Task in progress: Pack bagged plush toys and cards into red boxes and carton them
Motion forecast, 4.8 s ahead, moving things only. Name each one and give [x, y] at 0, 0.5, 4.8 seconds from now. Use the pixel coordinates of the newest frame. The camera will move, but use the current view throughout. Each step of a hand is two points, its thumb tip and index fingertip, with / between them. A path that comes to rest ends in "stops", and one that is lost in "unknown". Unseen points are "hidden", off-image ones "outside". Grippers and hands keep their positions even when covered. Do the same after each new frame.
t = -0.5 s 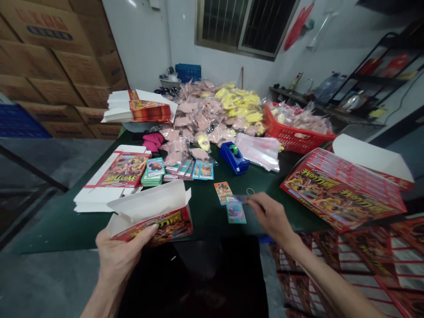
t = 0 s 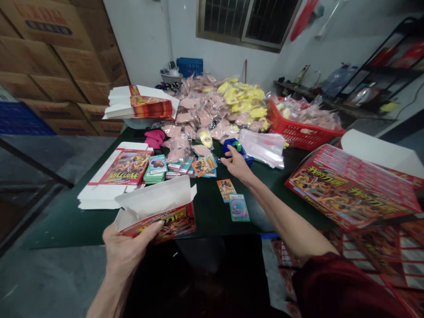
orange picture card: [227, 190] [227, 190] [222, 221]
teal picture card: [238, 208] [242, 224] [230, 219]
right hand: [222, 160]/[222, 152] [250, 241]/[242, 234] [223, 216]/[224, 207]

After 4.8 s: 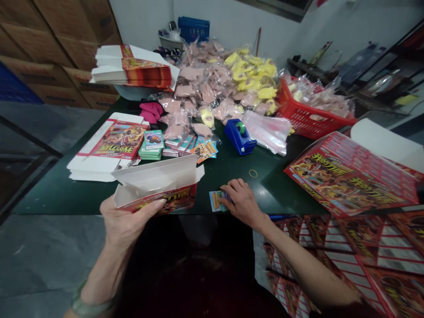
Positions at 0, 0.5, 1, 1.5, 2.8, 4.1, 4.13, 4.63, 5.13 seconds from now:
red printed toy box: hidden hidden hidden [157, 192] [183, 197] [157, 185] stops
orange picture card: [218, 200] [221, 198] [217, 200] [246, 193] hidden hidden hidden hidden hidden
teal picture card: [225, 199] [225, 205] [222, 206] [253, 188] hidden hidden hidden hidden hidden
right hand: [219, 196]/[220, 187] [217, 214]/[222, 196] [216, 215]/[222, 192] [245, 187]/[244, 193] [195, 209]/[192, 198] [191, 175]/[181, 167] [192, 177]/[182, 169] [191, 180]/[183, 169] [184, 193]/[179, 179]

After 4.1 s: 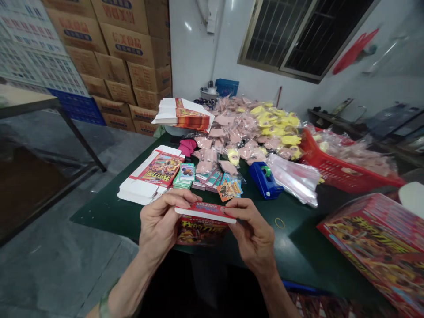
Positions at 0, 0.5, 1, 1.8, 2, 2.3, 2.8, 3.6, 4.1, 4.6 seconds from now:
red printed toy box: [202, 225] [205, 226] [204, 227] [209, 213] [209, 213] [209, 211] [211, 214] [213, 218] [203, 212] [379, 273]
left hand: [186, 207]/[188, 213] [192, 213]/[197, 209] [198, 239]/[198, 216] [206, 217]/[206, 211] [205, 217]/[206, 211] [206, 217]/[207, 211] [206, 217]/[206, 213] [205, 220]/[211, 207] unknown
right hand: [232, 223]/[225, 214] [230, 226]/[227, 214] [220, 237]/[224, 225] [281, 174]/[282, 177] [280, 173]/[280, 173] [280, 182]/[279, 182] [270, 203]/[271, 209] [216, 213]/[234, 195] [198, 233]/[214, 210] outside

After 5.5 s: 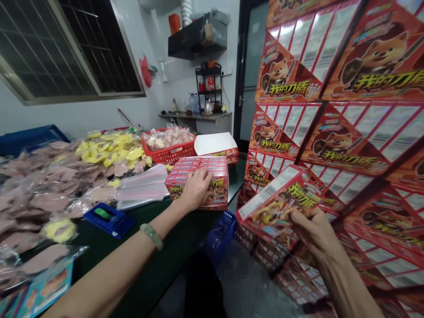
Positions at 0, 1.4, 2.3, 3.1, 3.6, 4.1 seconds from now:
red printed toy box: [281, 204] [219, 166] [214, 177] [212, 174] stops
left hand: [210, 189]/[214, 174] [209, 192]/[208, 181] [206, 188]/[209, 176] [182, 176]/[181, 163] [191, 182]/[192, 167] [177, 189]/[164, 170]
right hand: [289, 212]/[293, 215] [221, 172]/[224, 158] [217, 178]/[213, 170] [217, 165]/[223, 154] [212, 167]/[212, 162] [224, 155]/[230, 145]

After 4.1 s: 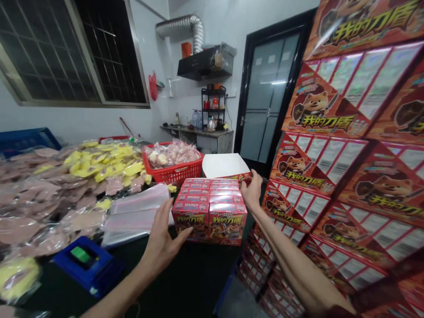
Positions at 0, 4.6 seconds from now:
empty red display tray with white interior: [226, 167] outside
stack of empty red display trays: [233, 178] [209, 171]
left hand: [189, 225]/[174, 199] [143, 270]/[142, 246]
right hand: [241, 181]/[246, 170] [255, 116]/[260, 117]

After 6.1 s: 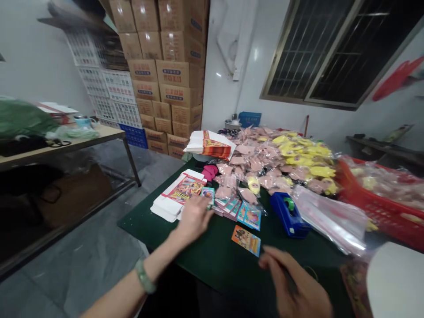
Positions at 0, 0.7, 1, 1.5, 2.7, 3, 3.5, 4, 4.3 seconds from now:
red printed toy box: [182, 190] [178, 191] [203, 209] [241, 227] [254, 239] [254, 241] [259, 243] [236, 231] [230, 231]
left hand: [216, 214]/[218, 204] [180, 207]/[162, 186] [206, 237]/[201, 217] [235, 238]/[231, 224] [234, 223]/[242, 227] [249, 232]/[250, 227] [247, 240]/[258, 234] [233, 228]/[237, 221] [227, 229]/[230, 223]

